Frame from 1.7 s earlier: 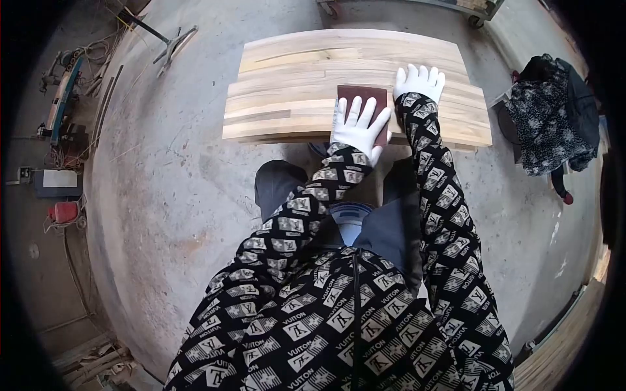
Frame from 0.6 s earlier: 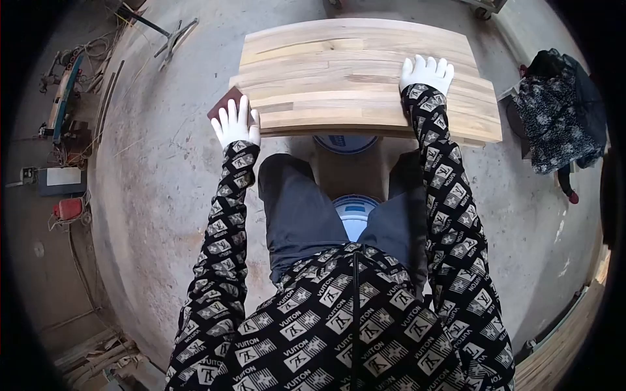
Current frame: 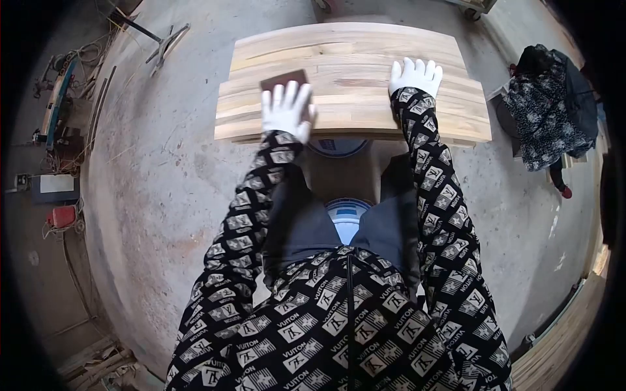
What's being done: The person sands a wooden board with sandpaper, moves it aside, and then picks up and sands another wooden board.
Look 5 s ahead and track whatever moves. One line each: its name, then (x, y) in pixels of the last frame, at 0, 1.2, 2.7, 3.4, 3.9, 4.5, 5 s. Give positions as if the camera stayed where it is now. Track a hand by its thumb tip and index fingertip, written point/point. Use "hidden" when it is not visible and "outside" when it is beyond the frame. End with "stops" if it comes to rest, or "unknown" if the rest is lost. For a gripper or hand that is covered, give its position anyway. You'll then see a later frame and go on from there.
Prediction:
dark red sandpaper: (287, 94) (299, 97) (272, 77) (239, 91) (284, 88) (345, 97) (284, 91)
left hand: (309, 108)/(306, 87) (331, 110)/(316, 85) (302, 81)/(290, 63) (268, 88)/(253, 75) (309, 101)/(304, 79) (364, 116)/(364, 88) (309, 98)/(298, 80)
right hand: (397, 64)/(410, 58) (397, 64)/(410, 60) (397, 64)/(411, 59) (392, 63)/(410, 55) (376, 67)/(393, 52) stops

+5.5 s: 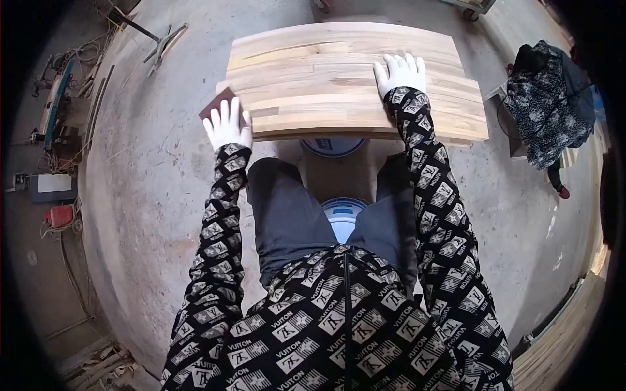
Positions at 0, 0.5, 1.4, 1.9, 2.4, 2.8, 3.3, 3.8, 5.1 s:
dark red sandpaper: (223, 111) (341, 109) (269, 96) (347, 80) (370, 98) (417, 68) (326, 91) (362, 85) (452, 85)
left hand: (251, 113)/(240, 96) (358, 133)/(358, 105) (293, 110)/(289, 87) (368, 92)/(366, 72) (395, 104)/(389, 91) (271, 71)/(255, 60) (265, 79)/(255, 66) (267, 79)/(254, 66) unknown
right hand: (376, 65)/(388, 55) (376, 65)/(387, 54) (376, 65)/(388, 55) (377, 62)/(385, 50) (389, 96)/(364, 92) (411, 89)/(411, 58) (328, 121)/(317, 86) (346, 105)/(355, 79) (428, 90)/(441, 75)

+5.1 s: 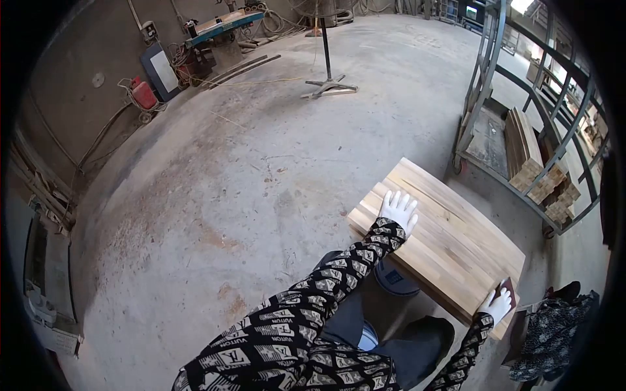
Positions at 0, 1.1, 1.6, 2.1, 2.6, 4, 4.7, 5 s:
dark red sandpaper: (505, 295) (442, 254) (505, 296) (453, 259) (460, 259) (500, 289) (503, 290) (443, 251)
right hand: (490, 291)/(504, 285) (424, 258)/(444, 246) (491, 292)/(504, 286) (436, 269)/(449, 253) (442, 261)/(460, 252) (483, 283)/(497, 279) (489, 288)/(502, 281) (428, 257)/(445, 243)

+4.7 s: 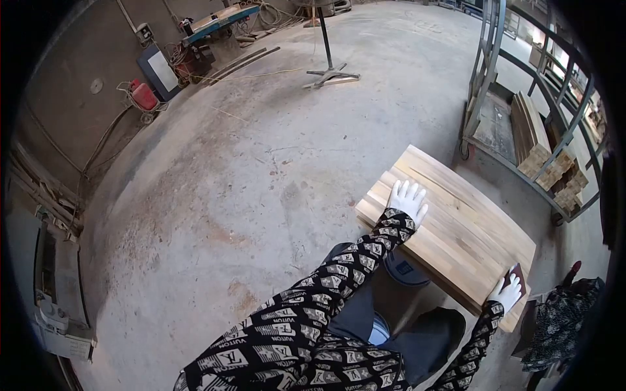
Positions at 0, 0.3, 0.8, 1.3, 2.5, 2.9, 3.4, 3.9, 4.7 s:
dark red sandpaper: (515, 282) (454, 241) (514, 281) (456, 249) (504, 276) (467, 252) (477, 254) (523, 291) (527, 292)
right hand: (500, 279)/(513, 271) (438, 248)/(455, 233) (500, 280)/(513, 273) (438, 258)/(452, 242) (488, 270)/(501, 266) (448, 256)/(464, 242) (456, 255)/(474, 246) (508, 285)/(518, 280) (514, 286)/(524, 282)

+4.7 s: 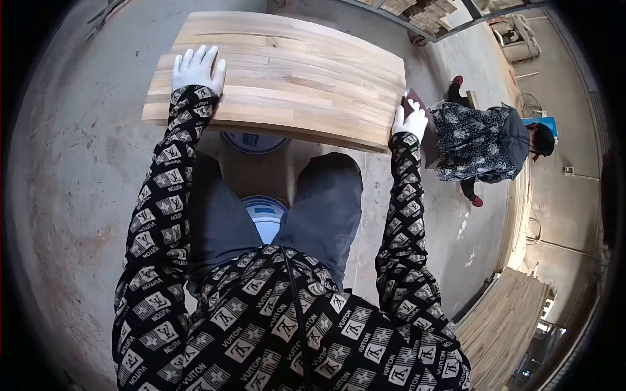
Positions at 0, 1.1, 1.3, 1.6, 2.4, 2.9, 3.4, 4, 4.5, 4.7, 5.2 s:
dark red sandpaper: (416, 109) (297, 91) (307, 96) (405, 117) (407, 118) (359, 101) (304, 92) (392, 108) (393, 107) (407, 118) (362, 101)
right hand: (394, 106)/(406, 99) (269, 106)/(291, 83) (283, 111)/(297, 88) (382, 117)/(396, 109) (381, 115)/(397, 107) (333, 111)/(347, 93) (279, 106)/(298, 84) (366, 108)/(383, 98) (369, 112)/(381, 100) (382, 113)/(397, 106) (336, 110)/(350, 93)

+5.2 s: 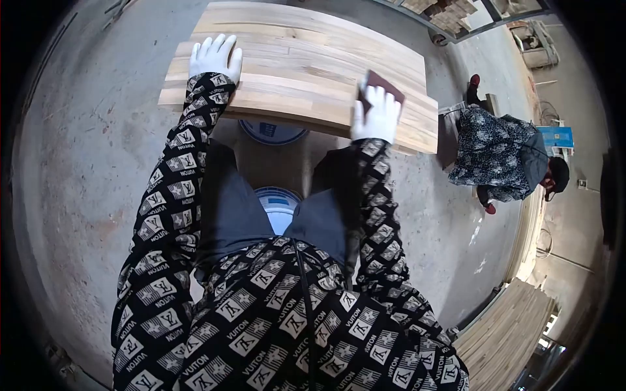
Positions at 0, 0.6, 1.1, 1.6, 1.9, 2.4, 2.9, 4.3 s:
dark red sandpaper: (381, 96) (310, 85) (415, 111) (396, 98) (406, 102) (402, 99) (306, 81) (377, 87)
right hand: (355, 104)/(370, 88) (283, 101)/(300, 76) (389, 108)/(406, 103) (371, 105)/(384, 90) (379, 102)/(395, 93) (379, 104)/(391, 92) (279, 96)/(296, 71) (346, 91)/(364, 80)

